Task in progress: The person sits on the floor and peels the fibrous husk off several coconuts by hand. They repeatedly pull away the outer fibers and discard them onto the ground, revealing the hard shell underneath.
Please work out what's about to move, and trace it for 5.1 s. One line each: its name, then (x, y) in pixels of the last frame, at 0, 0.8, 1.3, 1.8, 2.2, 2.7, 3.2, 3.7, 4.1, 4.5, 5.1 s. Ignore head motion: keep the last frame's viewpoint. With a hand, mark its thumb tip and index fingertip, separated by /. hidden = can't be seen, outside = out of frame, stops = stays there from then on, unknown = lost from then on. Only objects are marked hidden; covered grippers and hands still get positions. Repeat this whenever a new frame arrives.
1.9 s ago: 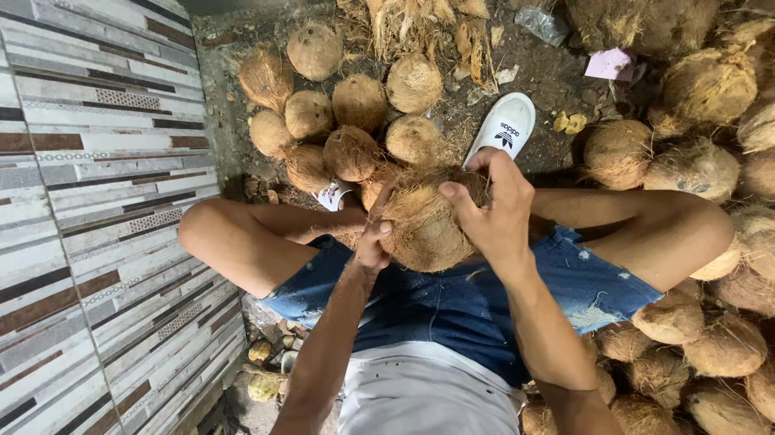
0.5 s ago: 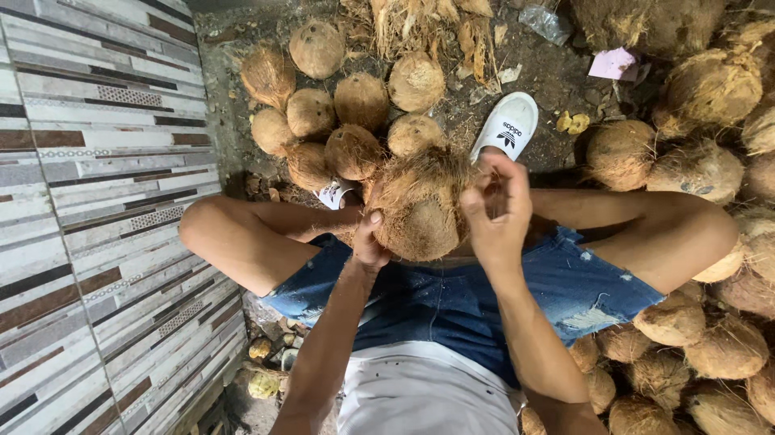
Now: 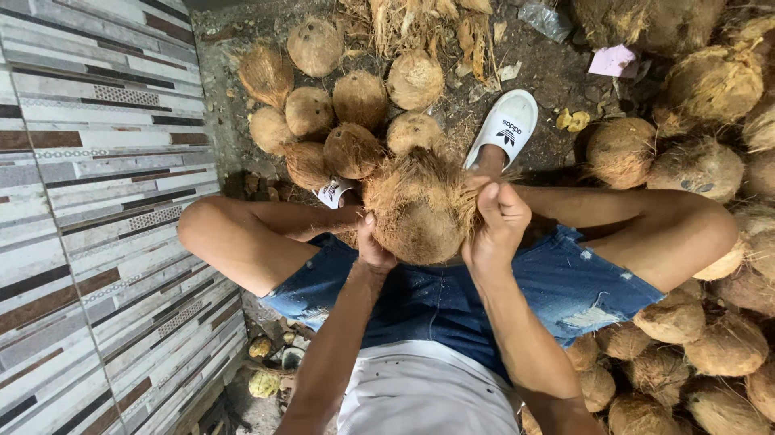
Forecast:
brown fibrous coconut: (419, 211) (425, 190) (432, 191) (443, 197) (443, 195) (438, 205) (434, 197) (436, 198) (440, 199) (429, 208) (437, 219)
tuft of coconut husk fibers: hidden hidden hidden hidden hidden hidden hidden hidden hidden (446, 188) (472, 199)
left hand: (377, 217)/(388, 194) (421, 187)/(364, 178) (403, 197)/(363, 174) (424, 179)/(396, 161) (420, 197)/(427, 172) (420, 177)/(414, 168) (402, 143)/(397, 163) (399, 183)/(407, 197) (400, 166)/(424, 168) (399, 160)/(417, 162) (416, 167)/(438, 168)
right hand: (495, 184)/(474, 187) (441, 199)/(434, 195) (463, 221)/(444, 216) (459, 255)/(442, 259) (431, 268)/(430, 264) (452, 286)/(436, 283) (435, 263)/(426, 181) (436, 257)/(429, 258) (427, 249)/(446, 264) (502, 231)/(482, 246) (517, 204)/(499, 248)

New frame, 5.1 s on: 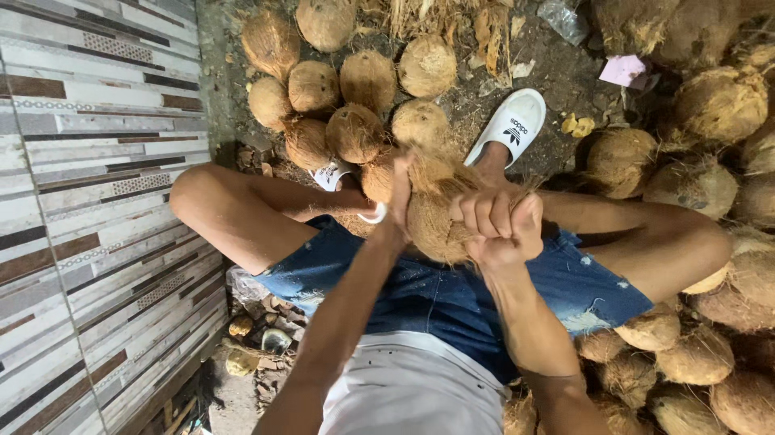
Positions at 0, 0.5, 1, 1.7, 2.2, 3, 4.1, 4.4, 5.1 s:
brown fibrous coconut: (441, 210) (430, 185) (429, 185) (442, 170) (431, 164) (374, 153) (406, 144) (406, 143) (405, 134)
tuft of coconut husk fibers: (487, 193) (469, 202) (527, 181) (535, 149) (511, 239) (446, 227) outside outside hidden
left hand: (419, 155)/(441, 159) (389, 137)/(401, 131) (393, 126)/(416, 135) (414, 148)/(383, 122) (372, 144)/(400, 146) (346, 126)/(336, 131) (429, 173)/(399, 126) (427, 171)/(398, 129) (420, 155)/(398, 114)
right hand: (535, 202)/(508, 245) (431, 228)/(427, 198) (528, 195)/(490, 208) (490, 157)/(475, 135) (488, 223)/(452, 245) (428, 251)/(433, 192) (452, 18)/outside outside (401, 22)/outside

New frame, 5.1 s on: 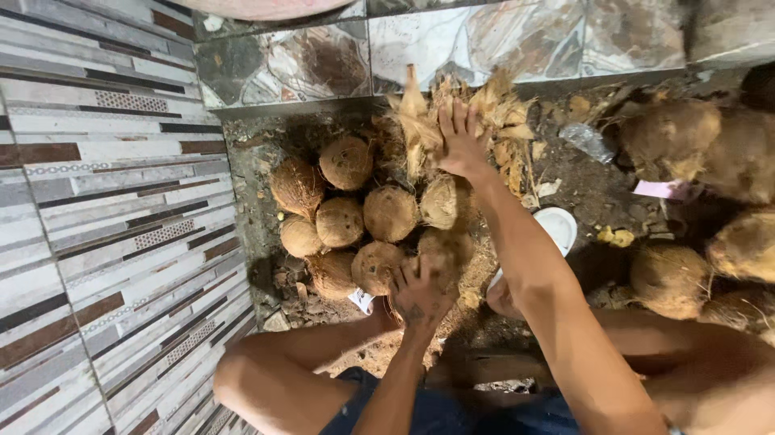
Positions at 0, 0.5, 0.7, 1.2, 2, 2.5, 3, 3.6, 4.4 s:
brown fibrous coconut: (434, 268) (433, 272) (434, 299) (452, 329) (469, 367) (457, 396) (454, 393) (453, 390) (465, 380)
left hand: (451, 285)/(425, 253) (455, 290)/(424, 251) (449, 296)/(420, 254) (488, 384)/(429, 310) (436, 376)/(439, 330) (450, 406)/(411, 340) (444, 396)/(413, 335) (443, 402)/(411, 334) (446, 388)/(419, 332)
right hand: (422, 161)/(440, 107) (458, 278)/(468, 252) (460, 340)/(462, 305) (493, 325)/(471, 293) (507, 352)/(492, 331) (482, 406)/(502, 367) (512, 385)/(514, 386) (498, 380)/(511, 378) (530, 369)/(519, 366)

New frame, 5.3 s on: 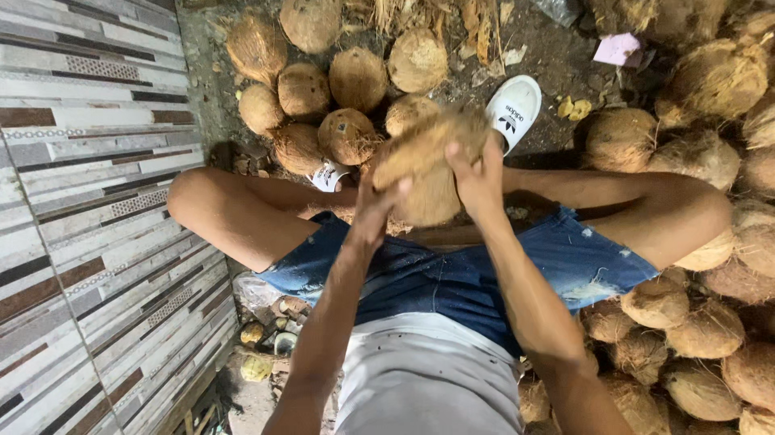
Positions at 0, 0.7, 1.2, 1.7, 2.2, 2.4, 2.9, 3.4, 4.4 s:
brown fibrous coconut: (427, 169) (389, 178) (392, 174) (396, 177) (393, 179) (393, 178) (399, 184) (401, 178) (389, 185)
left hand: (413, 186)/(382, 156) (399, 148)/(396, 136) (398, 142)/(399, 130) (401, 140)/(403, 135) (389, 133)/(398, 143) (392, 134)/(397, 144) (402, 138)/(405, 151) (401, 135)/(399, 156) (400, 137)/(395, 157)
right hand: (444, 147)/(462, 121) (381, 166)/(386, 160) (401, 147)/(403, 134) (415, 139)/(410, 153) (391, 155)/(391, 154) (389, 154)/(396, 162) (408, 166)/(414, 171) (415, 167)/(426, 158) (401, 171)/(402, 187)

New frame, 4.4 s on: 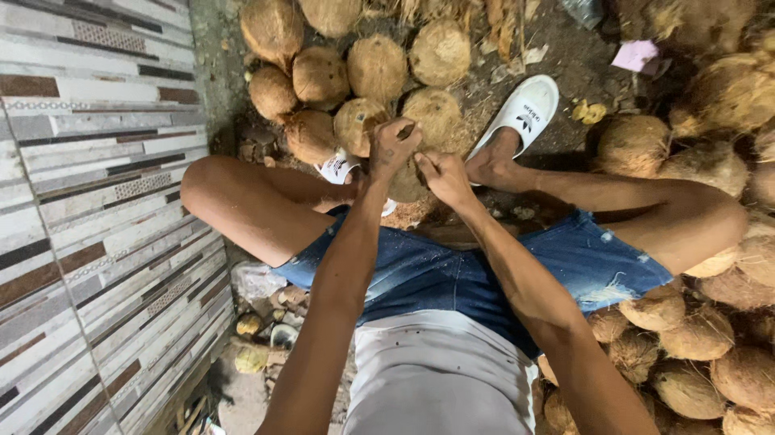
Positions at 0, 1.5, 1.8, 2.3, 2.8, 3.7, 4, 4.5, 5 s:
right hand: (420, 157)/(419, 173) (424, 139)/(422, 164) (421, 152)/(411, 173) (413, 163)/(418, 187) (418, 173)/(428, 159) (416, 167)/(430, 180) (426, 168)/(441, 186) (420, 172)/(446, 168) (421, 163)/(422, 187)

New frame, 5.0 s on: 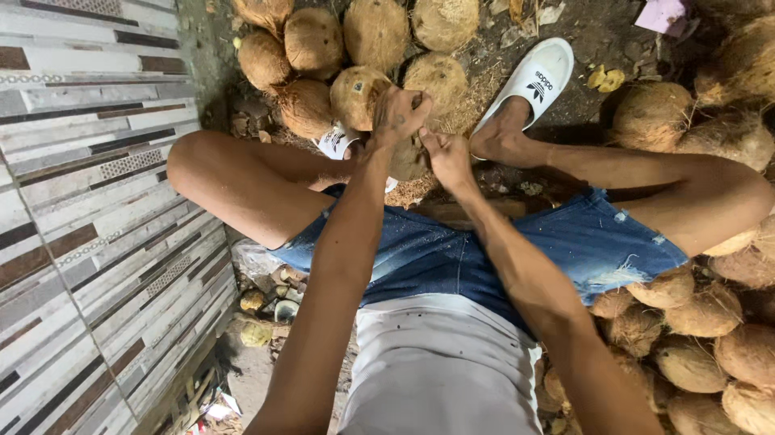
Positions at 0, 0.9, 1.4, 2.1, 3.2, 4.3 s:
left hand: (436, 91)/(418, 121) (431, 82)/(421, 115) (429, 81)/(415, 113) (443, 82)/(422, 111) (439, 93)/(427, 110) (442, 93)/(427, 105)
right hand: (423, 136)/(424, 162) (405, 143)/(444, 105) (435, 133)/(434, 120) (422, 115)/(444, 133) (422, 123)/(418, 138) (419, 143)/(434, 170)

